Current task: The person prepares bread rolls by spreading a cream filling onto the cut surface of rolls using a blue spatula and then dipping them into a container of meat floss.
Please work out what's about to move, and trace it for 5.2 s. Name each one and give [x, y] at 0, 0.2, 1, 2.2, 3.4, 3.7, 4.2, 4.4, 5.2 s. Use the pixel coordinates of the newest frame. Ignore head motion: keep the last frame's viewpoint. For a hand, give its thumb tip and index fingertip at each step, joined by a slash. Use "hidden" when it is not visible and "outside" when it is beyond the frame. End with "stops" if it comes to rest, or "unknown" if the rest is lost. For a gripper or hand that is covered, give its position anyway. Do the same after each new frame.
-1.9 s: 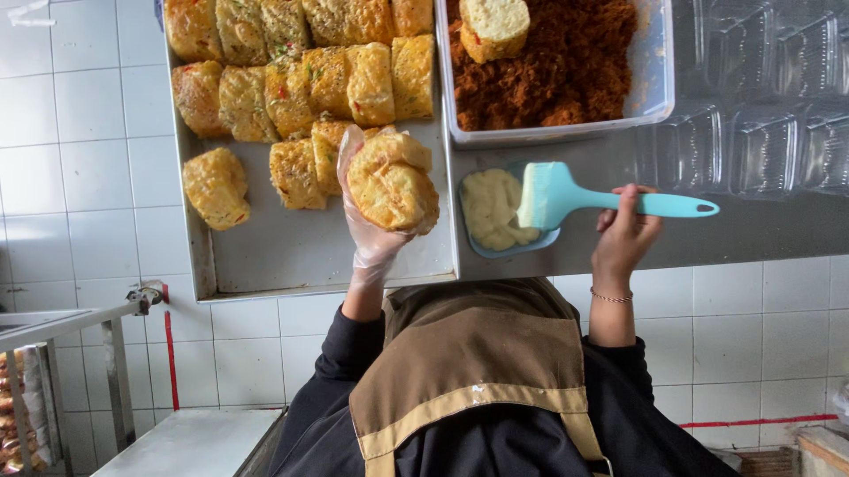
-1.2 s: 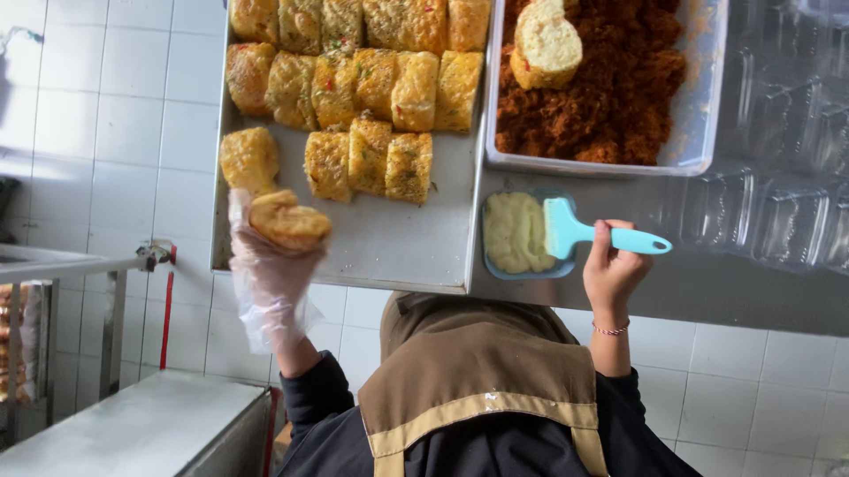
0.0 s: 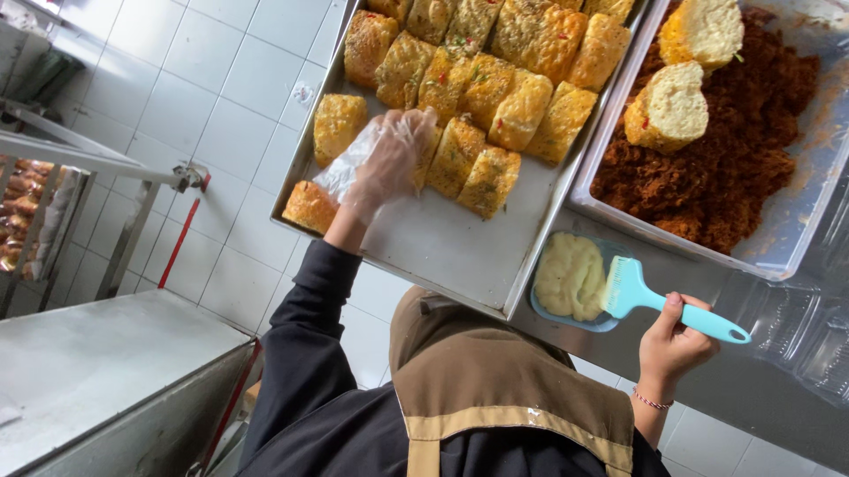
orange-brown bread roll: [369, 49] [369, 49] [366, 49] [370, 137] [346, 204] [342, 202] [339, 205] [331, 204] [300, 201]
left hand: [414, 186]/[430, 110] [404, 178]/[388, 93] [348, 61]/outside [373, 152]/[352, 115] [367, 180]/[319, 138] [353, 212]/[325, 178] [348, 217]/[334, 190] [384, 193]/[378, 173] [498, 84]/[516, 47]

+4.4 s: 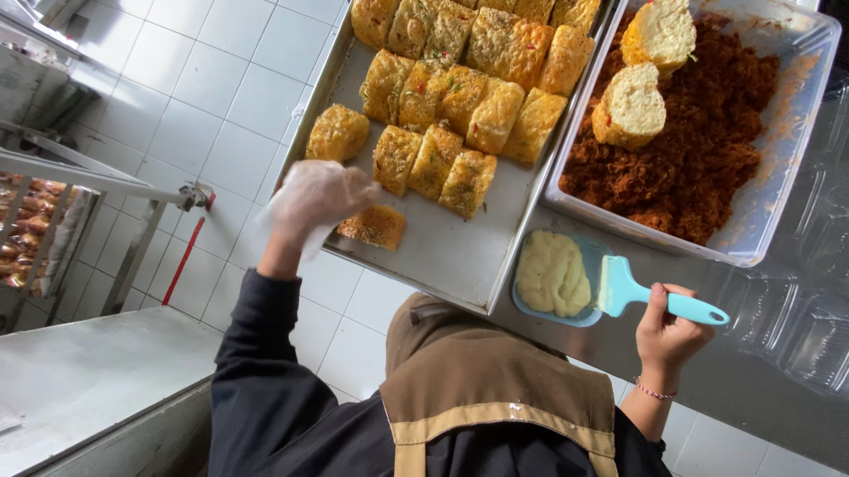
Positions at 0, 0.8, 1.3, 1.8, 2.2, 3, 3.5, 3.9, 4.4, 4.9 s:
light blue spatula: [651, 297] [649, 296] [652, 299] [650, 296] [654, 299] [659, 312] [665, 312] [653, 307] stops
orange-brown bread roll: [320, 205] [300, 201] stops
yellow herb-topped bread roll: [460, 98] hidden hidden hidden [477, 89] [452, 264] [461, 279] [453, 245] stops
pale golden bread roll: [494, 115] [494, 115] [494, 115] [494, 115] [494, 115] [494, 115] [494, 115] [494, 115] [501, 117] [510, 201]
left hand: [364, 191]/[359, 172] [472, 88]/[489, 53] [456, 127]/[474, 76] [448, 116]/[478, 70] [462, 133]/[472, 83] [450, 241]/[420, 228] [455, 256]/[447, 246] [501, 147]/[532, 73] [494, 133]/[517, 87] [502, 233]/[519, 206]
right hand: [661, 284]/[658, 294] [657, 286]/[655, 293] [661, 287]/[658, 294] [659, 286]/[655, 293] [663, 290]/[660, 297] [666, 301]/[663, 307] [673, 302]/[668, 306] [664, 299]/[660, 303] [662, 294]/[658, 298] [666, 293]/[662, 297]

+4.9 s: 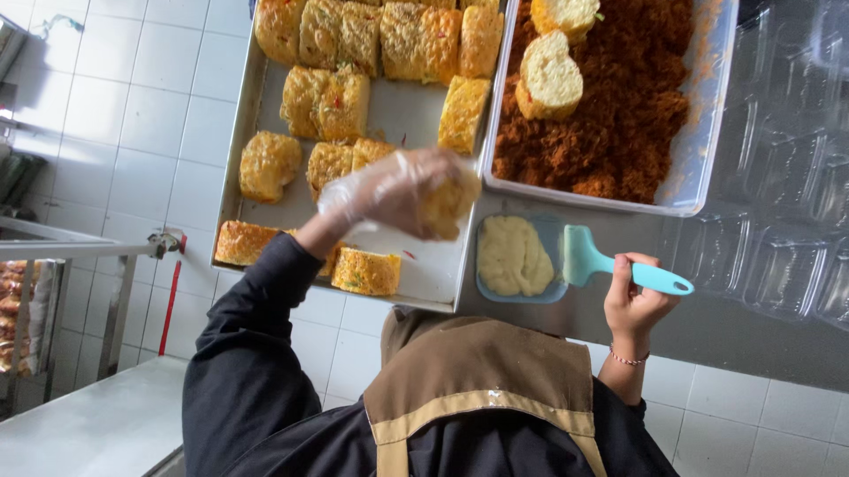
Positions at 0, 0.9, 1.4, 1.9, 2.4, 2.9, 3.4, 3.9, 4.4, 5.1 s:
light blue spatula: [617, 265] [614, 264] [617, 265] [610, 262] [602, 260] [595, 254] [586, 249] stops
pale golden bread roll: [447, 199] [442, 261] [437, 268] [438, 279] [426, 285] stops
herb-speckled bread roll: [412, 182] [412, 182] [412, 182] [412, 182] [413, 186] [425, 134] stops
narrow herb-speckled bread roll: [371, 155] [371, 155] [371, 155] [371, 155] [371, 155] [371, 155] [395, 177] [397, 134] [386, 137] [386, 137]
sesame-topped yellow bread roll: [329, 168] [329, 168] [329, 168] [329, 168] [329, 168] [329, 168] [329, 168] [329, 168] [336, 193] [303, 153]
left hand: [449, 231]/[459, 201] [458, 295]/[453, 228] [446, 285]/[465, 255] [448, 287]/[459, 281] [414, 222]/[433, 140] [419, 155]/[407, 69] [381, 163]/[413, 121] [364, 149]/[405, 89] [354, 232]/[356, 160] [317, 183]/[320, 140]
right hand: [624, 254]/[622, 258] [620, 253]/[619, 257] [623, 251]/[623, 256] [615, 251]/[615, 255] [608, 248]/[607, 253] [599, 244]/[598, 248] [591, 238]/[591, 243] stops

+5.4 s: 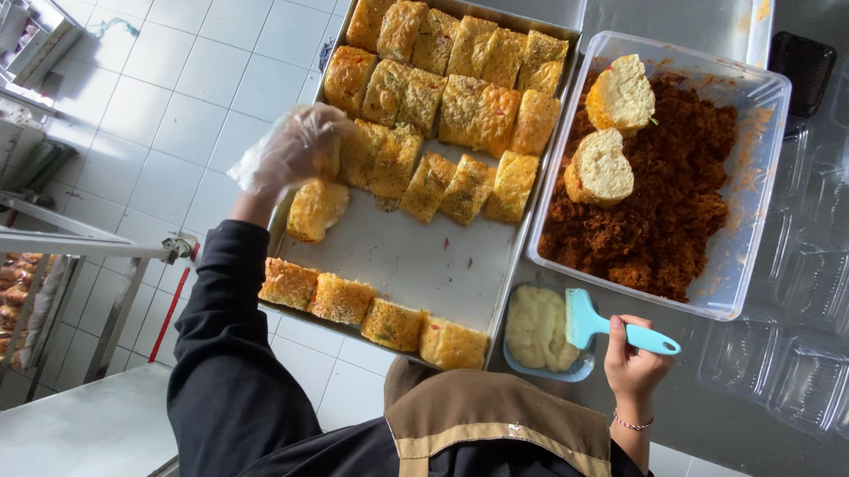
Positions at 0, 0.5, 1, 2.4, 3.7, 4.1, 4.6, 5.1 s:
light blue spatula: [613, 327] [613, 328] [613, 331] [627, 347] [623, 341] stops
herb-speckled bread roll: [467, 189] [467, 189] [467, 189] [471, 188] [411, 280] [412, 270] [404, 277] [404, 277]
rounded orange bread roll: [348, 80] [353, 80] [353, 83] [462, 301] stops
left hand: [339, 149]/[345, 124] [345, 105]/[363, 51] [351, 111]/[356, 63] [462, 208]/[465, 157] [421, 271]/[415, 249] [411, 293]/[422, 243] [428, 257]/[414, 248] [440, 214]/[463, 141]
right hand: [619, 316]/[618, 321] [619, 320]/[619, 324] [618, 319]/[619, 323] [633, 336]/[633, 340] [630, 329]/[629, 334] stops

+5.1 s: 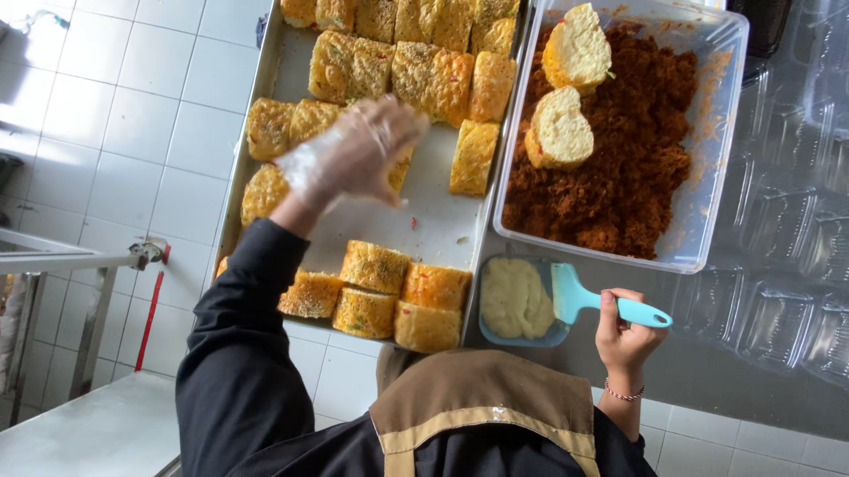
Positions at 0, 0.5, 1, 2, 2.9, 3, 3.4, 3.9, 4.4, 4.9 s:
light blue spatula: [602, 302] [596, 300] [601, 301] [592, 306] [588, 300] [587, 301] [583, 301] [584, 306] [587, 314] [592, 319]
orange bread roll with red flecks: [451, 86] [451, 86] [453, 106] [441, 97] stops
left hand: [404, 198]/[419, 118] [441, 118]/[442, 44] [440, 99]/[471, 61] [493, 57]/outside [439, 33]/outside outside outside outside [443, 159]/[461, 69] [464, 189]/[468, 113]
right hand: [607, 291]/[608, 296] [601, 290]/[602, 293] [603, 291]/[604, 295] [599, 299]/[599, 301] [592, 290]/[594, 293] [592, 291]/[592, 294] [589, 293]/[590, 295] [590, 299]/[590, 300] [592, 308]/[594, 309] [599, 311]/[600, 313]

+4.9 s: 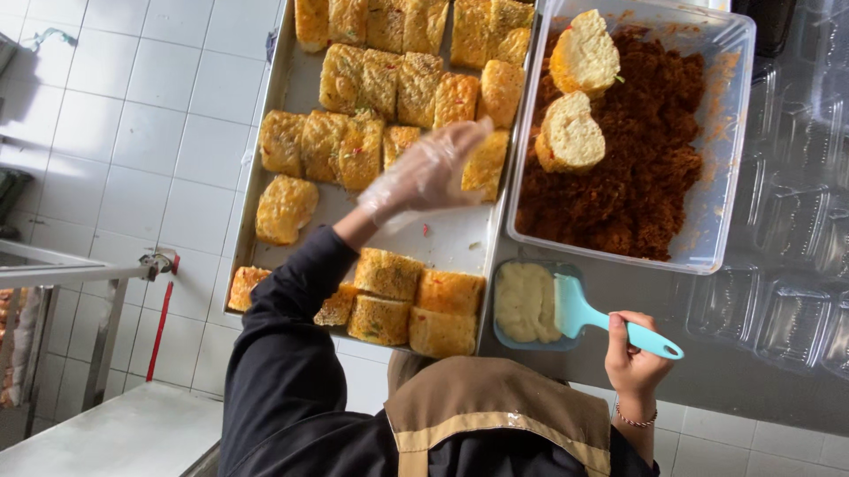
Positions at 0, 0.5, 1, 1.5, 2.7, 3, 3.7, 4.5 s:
light blue spatula: [608, 322] [596, 326] [582, 347] [587, 352] [583, 329] [590, 334] [595, 348] [609, 338]
lumpy golden bread roll: [285, 209] [285, 209] [285, 209] [285, 209] [281, 204] [273, 182] [438, 178] [437, 163]
left hand: [476, 195]/[478, 119] [341, 78]/[316, 30] [344, 54]/[342, 55] [297, 34]/[295, 28] [306, 208]/[313, 170] [320, 202]/[322, 168] [441, 183]/[461, 159] [457, 159]/[434, 137]
right hand: [615, 314]/[616, 316] [607, 320]/[609, 322] [592, 338]/[595, 342] [595, 345]/[597, 353] [590, 326]/[595, 332] [595, 327]/[600, 334] [604, 340]/[605, 349] [617, 328]/[617, 334]

